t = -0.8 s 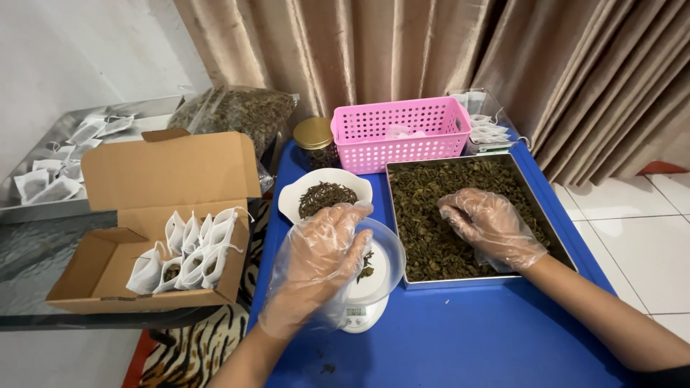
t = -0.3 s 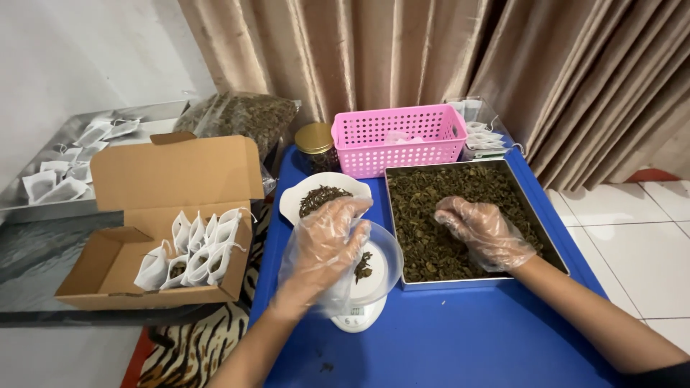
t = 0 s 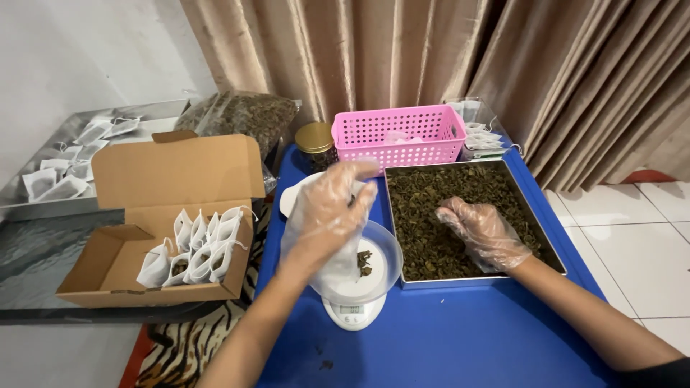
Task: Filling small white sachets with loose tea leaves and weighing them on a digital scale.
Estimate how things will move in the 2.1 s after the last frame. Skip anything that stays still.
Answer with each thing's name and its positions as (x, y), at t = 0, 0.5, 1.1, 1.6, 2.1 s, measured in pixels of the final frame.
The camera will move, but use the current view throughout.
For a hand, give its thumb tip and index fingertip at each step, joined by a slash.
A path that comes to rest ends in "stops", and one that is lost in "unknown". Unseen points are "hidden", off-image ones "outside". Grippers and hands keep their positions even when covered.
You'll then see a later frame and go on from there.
left hand: (376, 187)/(378, 171) (362, 124)/(365, 112) (337, 117)/(339, 107) stops
right hand: (448, 202)/(439, 210) (445, 213)/(446, 222) (413, 189)/(413, 179) (395, 139)/(402, 140) (392, 149)/(395, 145)

